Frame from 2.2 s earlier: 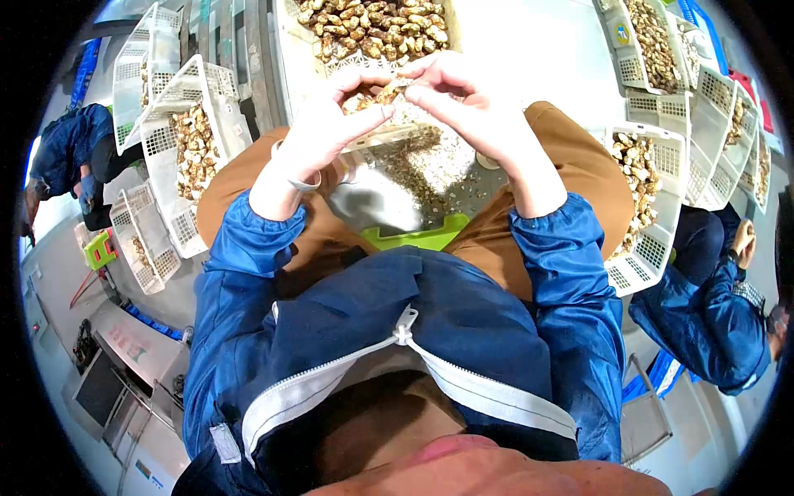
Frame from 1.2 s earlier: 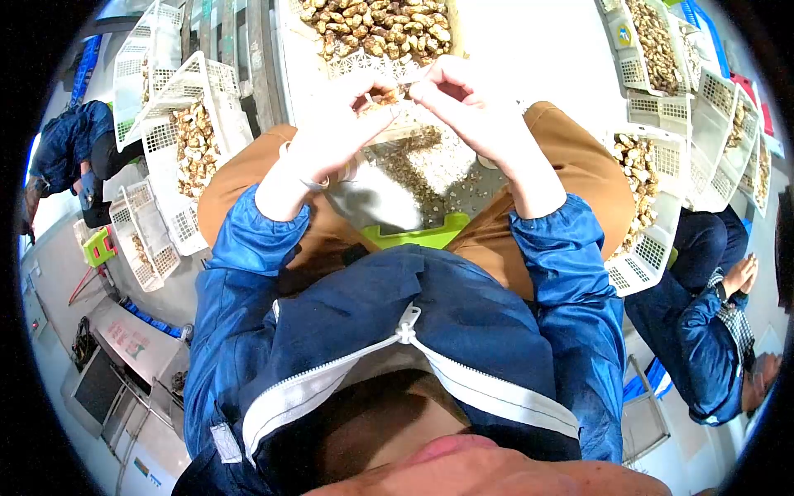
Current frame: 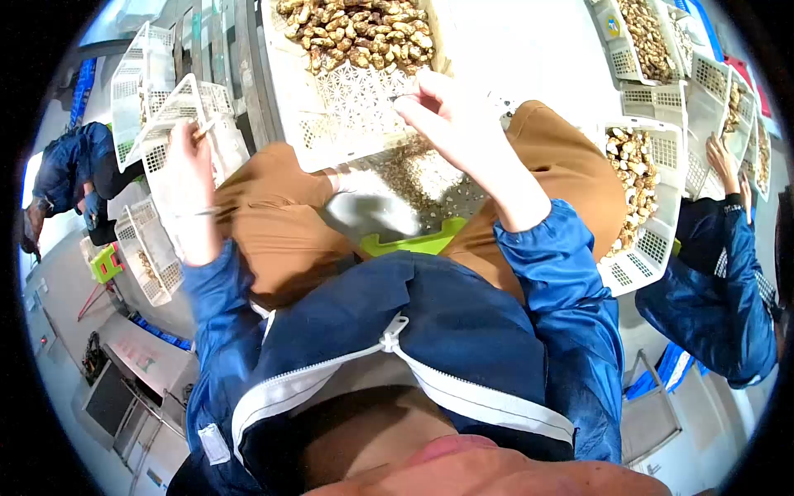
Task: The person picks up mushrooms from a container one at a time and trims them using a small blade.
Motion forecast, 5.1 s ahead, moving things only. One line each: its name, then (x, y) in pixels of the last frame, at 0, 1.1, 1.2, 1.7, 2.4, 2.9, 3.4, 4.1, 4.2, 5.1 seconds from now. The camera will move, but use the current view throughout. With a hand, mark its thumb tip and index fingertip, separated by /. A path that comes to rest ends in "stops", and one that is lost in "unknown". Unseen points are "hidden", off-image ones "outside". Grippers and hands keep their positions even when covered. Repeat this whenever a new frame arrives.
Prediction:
small metal blade: (395, 99) (426, 65) (410, 78) (386, 73) (387, 88) (387, 90) (384, 93) (394, 83) (401, 81) (486, 37)
brown and cream mushroom: hidden (391, 51) (382, 70) (364, 79) (370, 83) (367, 87) (368, 89) (365, 95) (347, 90) hidden
left hand: (206, 137)/(196, 128) (360, 54)/(375, 38) (357, 80)/(370, 60) (353, 86)/(350, 76) (367, 103)/(358, 89) (376, 102)/(366, 53) (372, 103)/(382, 74) (361, 109)/(367, 78) (341, 102)/(348, 75) (424, 49)/(430, 33)
right hand: (406, 106)/(416, 110) (434, 79)/(440, 81) (420, 86)/(429, 81) (390, 81)/(394, 83) (399, 91)/(401, 90) (393, 96)/(407, 96) (396, 98)/(405, 95) (401, 79)/(401, 83) (407, 80)/(410, 81) (491, 42)/(493, 50)

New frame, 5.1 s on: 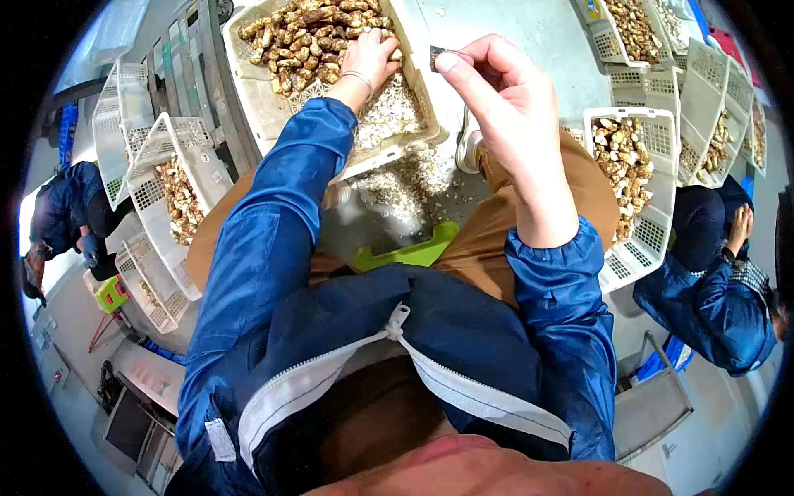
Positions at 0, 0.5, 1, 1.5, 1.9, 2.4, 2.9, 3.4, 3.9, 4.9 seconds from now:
small metal blade: (438, 58) (372, 111) (308, 146) (325, 136) (321, 151) (330, 139) (326, 142) (321, 154) (321, 150) (316, 156)
plump pale mushroom: (393, 55) (337, 100) (290, 138) (300, 152) (303, 152) (305, 159) (300, 156) (299, 156) (294, 150) (308, 150)
left hand: (392, 60)/(395, 42) (303, 108)/(320, 89) (299, 153)/(304, 108) (315, 165)/(316, 123) (320, 165)/(321, 123) (319, 167)/(318, 131) (315, 164)/(320, 124) (320, 163)/(319, 119) (308, 162)/(303, 111) (317, 163)/(315, 120)
right hand: (443, 65)/(449, 72) (384, 119)/(396, 114) (316, 150)/(326, 137) (332, 146)/(341, 138) (331, 155)/(341, 144) (335, 142)/(341, 139) (333, 144)/(337, 141) (330, 154)/(336, 150) (330, 153)/(338, 146) (328, 162)/(336, 148)

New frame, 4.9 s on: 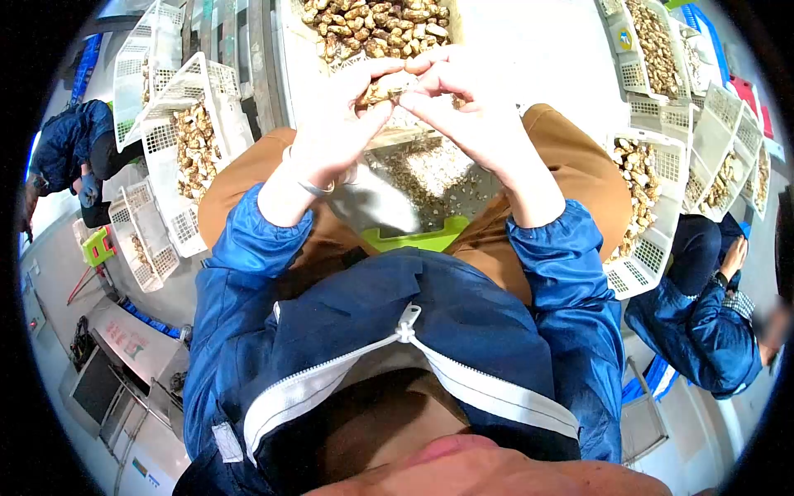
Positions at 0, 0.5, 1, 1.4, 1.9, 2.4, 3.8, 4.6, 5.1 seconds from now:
small metal blade: (398, 94) (415, 85) (402, 93) (405, 90) (399, 97) (408, 88) (505, 40) (424, 84) (409, 81)
brown and cream mushroom: hidden hidden hidden hidden hidden hidden hidden (402, 73) (378, 78)
left hand: (390, 105)/(399, 65) (388, 109)/(400, 64) (380, 104)/(401, 57) (396, 106)/(402, 61) (390, 113)/(398, 63) (389, 110)/(397, 53) (448, 76)/(449, 66) (394, 85)/(407, 57) (395, 89)/(402, 58)
right hand: (410, 102)/(418, 93) (420, 91)/(426, 90) (418, 93)/(416, 92) (416, 93)/(418, 89) (409, 99)/(418, 94) (416, 91)/(415, 86) (503, 48)/(507, 51) (429, 98)/(441, 94) (414, 87)/(418, 81)

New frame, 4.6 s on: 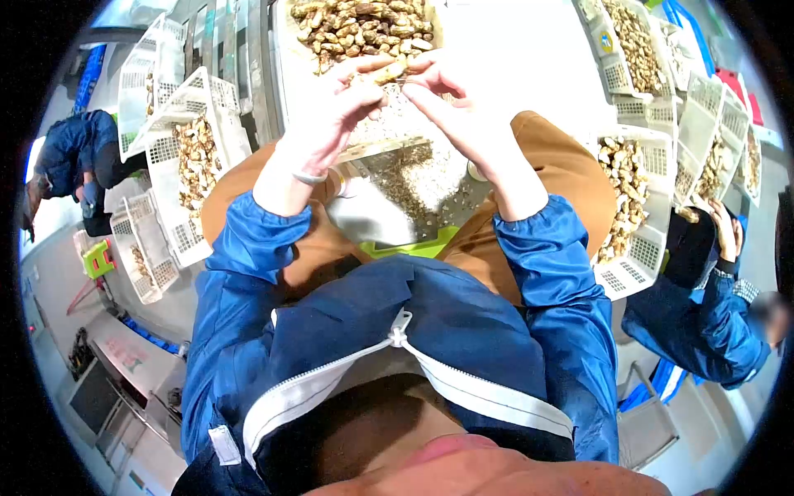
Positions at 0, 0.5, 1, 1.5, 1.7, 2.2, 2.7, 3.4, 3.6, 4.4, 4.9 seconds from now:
small metal blade: (402, 83) (387, 81) (412, 77) (394, 87) (405, 78) (394, 90) (384, 102) (439, 74) (457, 52) (421, 74) (394, 77)
brown and cream mushroom: (382, 76) (361, 80) (371, 87) (367, 92) (371, 100) (372, 108) (358, 110) hidden hidden hidden hidden
brown and cream mushroom: hidden hidden hidden hidden hidden hidden hidden hidden hidden (396, 68) (369, 83)
left hand: (375, 86)/(387, 62) (376, 89)/(381, 62) (383, 99)/(390, 72) (378, 91)/(388, 78) (368, 82)/(387, 78) (365, 83)/(384, 83) (356, 91)/(376, 87) (186, 119)/(183, 110) (368, 45)/(372, 27) (395, 74)/(400, 58) (380, 94)/(388, 65)
right hand: (407, 96)/(418, 92) (392, 85)/(396, 81) (422, 74)/(418, 80) (403, 91)/(406, 88) (411, 78)/(411, 82) (400, 89)/(407, 88) (393, 107)/(403, 104) (451, 78)/(457, 78) (463, 62)/(470, 68) (431, 82)/(442, 77) (403, 82)/(410, 80)

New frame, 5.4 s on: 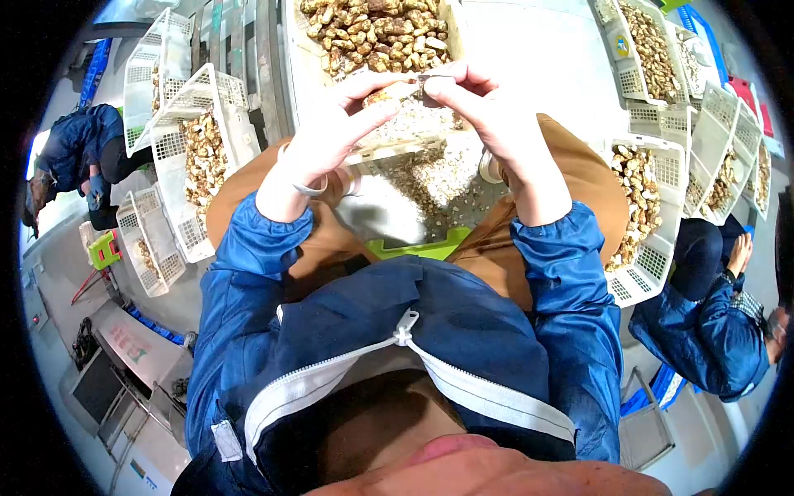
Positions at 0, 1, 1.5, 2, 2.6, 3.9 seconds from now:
small metal blade: (423, 84) (422, 92) (390, 89) (404, 95) (423, 92) (412, 98)
brown and cream mushroom: (390, 94) (393, 101) (367, 92) (389, 105) stops
left hand: (395, 109)/(404, 79) (379, 93)/(403, 90) (363, 89)/(381, 81) (383, 92)/(400, 90) (406, 115)/(414, 88) (382, 96)/(397, 93)
right hand: (430, 90)/(430, 90) (426, 82)/(428, 82) (400, 86)/(408, 90) (412, 95)/(420, 97) (430, 92)/(430, 92) (418, 97)/(416, 96)

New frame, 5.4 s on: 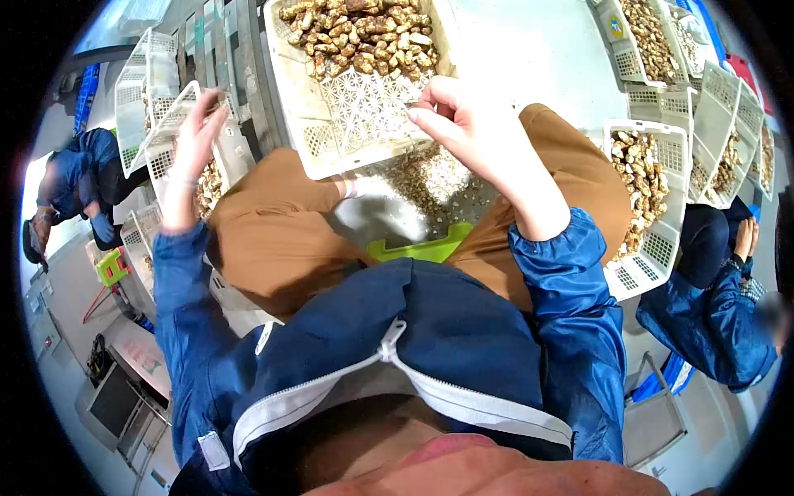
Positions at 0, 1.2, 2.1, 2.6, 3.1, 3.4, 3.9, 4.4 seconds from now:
small metal blade: (409, 105) (380, 118) (385, 111) (389, 103) (385, 105) (386, 109) (427, 85) (445, 71)
brown and cream mushroom: hidden (358, 117) (357, 116) (370, 115) (361, 128) (346, 147) hidden hidden
left hand: (222, 110)/(221, 91) (372, 132)/(375, 100) (371, 131)/(374, 104) (365, 117)/(380, 113) (346, 103)/(375, 107) (340, 117)/(370, 135) (210, 122)/(201, 105) (384, 50)/(377, 49)
right hand: (419, 115)/(432, 114) (391, 123)/(398, 114) (393, 109)/(398, 112) (398, 100)/(400, 107) (392, 101)/(396, 109) (389, 106)/(398, 114) (432, 90)/(441, 95) (452, 79)/(459, 85)

